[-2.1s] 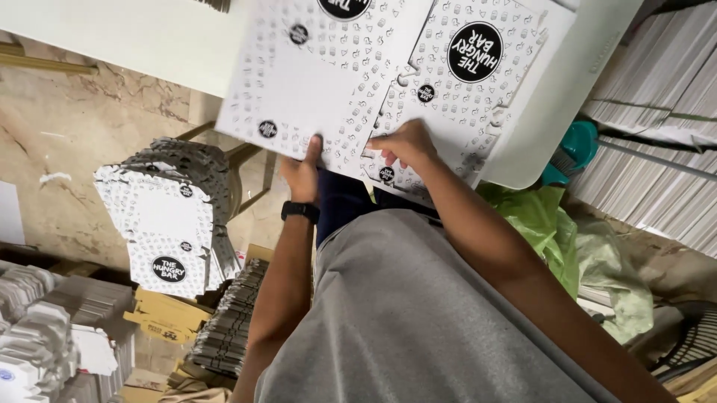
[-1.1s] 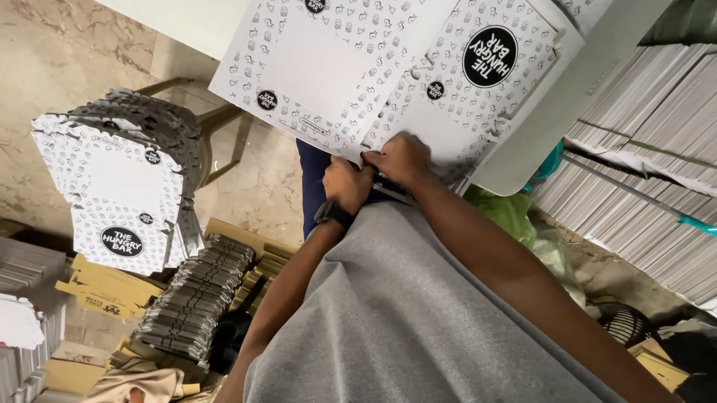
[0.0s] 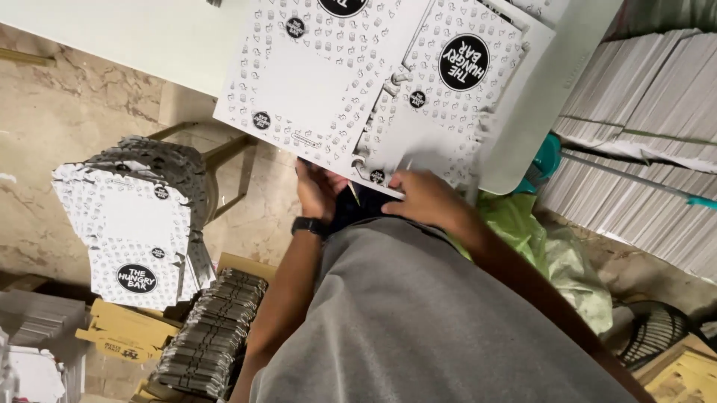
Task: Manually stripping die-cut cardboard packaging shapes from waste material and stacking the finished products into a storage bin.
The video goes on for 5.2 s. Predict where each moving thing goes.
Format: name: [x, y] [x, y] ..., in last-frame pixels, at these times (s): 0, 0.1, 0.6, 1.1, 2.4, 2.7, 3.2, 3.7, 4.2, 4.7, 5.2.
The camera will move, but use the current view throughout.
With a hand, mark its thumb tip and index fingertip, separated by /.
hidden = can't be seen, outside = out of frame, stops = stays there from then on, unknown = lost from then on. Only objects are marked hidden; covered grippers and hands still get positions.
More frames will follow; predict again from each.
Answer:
printed die-cut box blank: [439, 112] [438, 111] [423, 140] [325, 191] [128, 232] stops
white cardboard waste frame: [383, 84] [383, 85] [362, 94] [362, 75] [342, 120] [342, 120] [367, 89] [373, 45] [356, 21] outside outside
printed die-cut box blank: [314, 67] [312, 68] [299, 76] [344, 41] [267, 124] [267, 124] [298, 79] [309, 34] [299, 5] outside outside
left hand: [304, 156]/[334, 161] [340, 175]/[346, 174] [371, 176]/[365, 178] [228, 292]/[218, 326] outside [178, 331]/[181, 318] [330, 138]/[330, 144] [321, 131]/[327, 145] [324, 136]/[324, 148] [298, 121]/[277, 135] [268, 75]/[257, 71]
right hand: [377, 203]/[391, 191] [385, 196]/[392, 190] [400, 161]/[390, 152] [470, 113]/[473, 96] [175, 282]/[186, 257] [331, 235]/[336, 222] [364, 149]/[371, 143] [326, 145]/[350, 138] [323, 130]/[337, 131] [325, 128]/[337, 129] [310, 75]/[322, 99]

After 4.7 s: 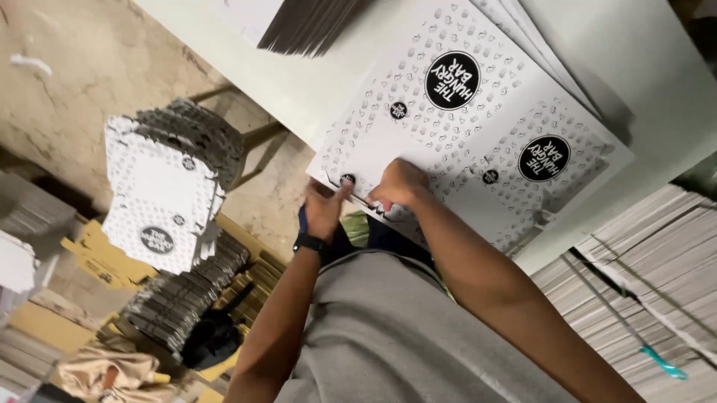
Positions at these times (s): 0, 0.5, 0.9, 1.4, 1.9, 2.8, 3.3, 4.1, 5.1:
white cardboard waste frame: [465, 151] [471, 167] [473, 156] [484, 150] [486, 149] [456, 176] [459, 169] [452, 170] [480, 161]
printed die-cut box blank: [417, 129] [425, 124] [424, 116] [432, 111] [436, 111] [409, 138] [413, 134] [405, 137] [429, 125]
left hand: [351, 182]/[327, 180] [344, 148]/[335, 133] [360, 132]/[354, 118] [360, 129]/[346, 126] [353, 135]/[335, 132] [354, 152]/[341, 153] [330, 153]/[324, 161] [345, 190]/[329, 184] [339, 163]/[316, 165]
right hand: [372, 200]/[382, 207] [380, 161]/[380, 179] [346, 147]/[352, 166] [346, 146]/[354, 162] [347, 139]/[354, 157] [331, 166]/[345, 183] [336, 165]/[343, 178] [334, 173]/[354, 188] [330, 176]/[346, 186]

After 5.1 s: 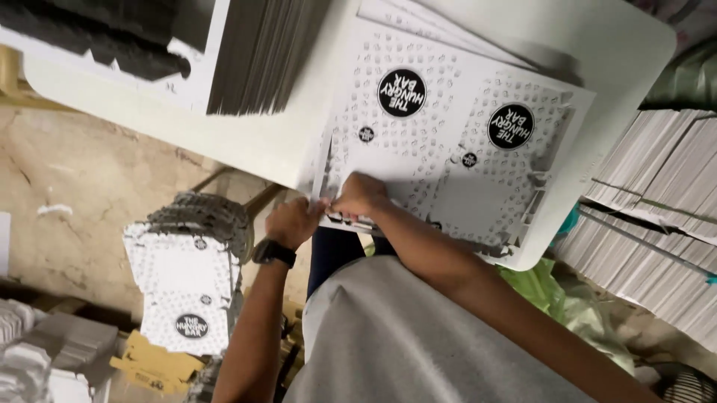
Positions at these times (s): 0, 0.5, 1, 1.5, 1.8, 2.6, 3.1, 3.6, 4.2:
white cardboard waste frame: [446, 148] [446, 140] [440, 144] [447, 156] [449, 149] [451, 153] [451, 153] [450, 138] [461, 152]
printed die-cut box blank: [390, 134] [386, 128] [376, 126] [391, 138] [392, 130] [403, 134] [403, 132] [393, 146] [414, 148]
left hand: [328, 197]/[310, 206] [353, 103]/[337, 76] [353, 63]/[336, 79] [370, 85]/[355, 103] [372, 49]/[352, 73] [373, 87]/[367, 98] [352, 87]/[362, 122] [334, 109]/[336, 132] [397, 119]/[395, 96]
right hand: [325, 211]/[343, 215] [440, 128]/[464, 124] [383, 98]/[385, 114] [368, 109]/[370, 116] [364, 74]/[365, 98] [363, 140]/[369, 155] [351, 145]/[364, 159] [351, 144]/[365, 160] [462, 110]/[475, 116]

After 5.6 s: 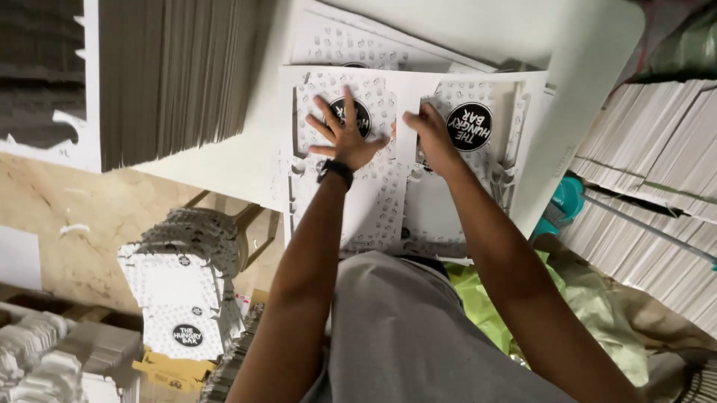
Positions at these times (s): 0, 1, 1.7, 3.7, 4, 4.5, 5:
white cardboard waste frame: [406, 162] [376, 224] [400, 165] [394, 172] [400, 163] stops
left hand: [388, 148]/[342, 94] [394, 170]/[360, 107] [379, 249]/[378, 179] [363, 238]/[372, 181] [298, 183]/[299, 150] [290, 183]/[296, 155] [284, 185]/[293, 155]
right hand: [402, 118]/[412, 123] [453, 230]/[448, 234] [416, 213]/[410, 233] [386, 242]/[399, 229] [396, 236]/[388, 243] [475, 208]/[483, 201] [494, 198]/[504, 158]

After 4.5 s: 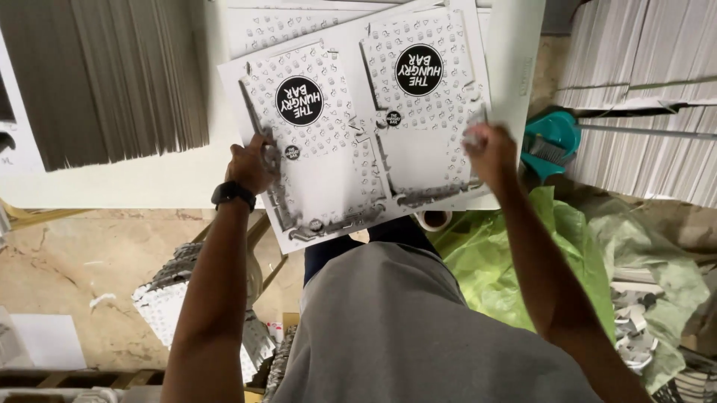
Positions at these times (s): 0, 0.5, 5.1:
white cardboard waste frame: [367, 123] [365, 124] outside
left hand: [272, 175]/[269, 146] [264, 176]/[264, 145] outside
right hand: [457, 145]/[463, 137] [471, 128]/[467, 85] [362, 119]/[388, 110]

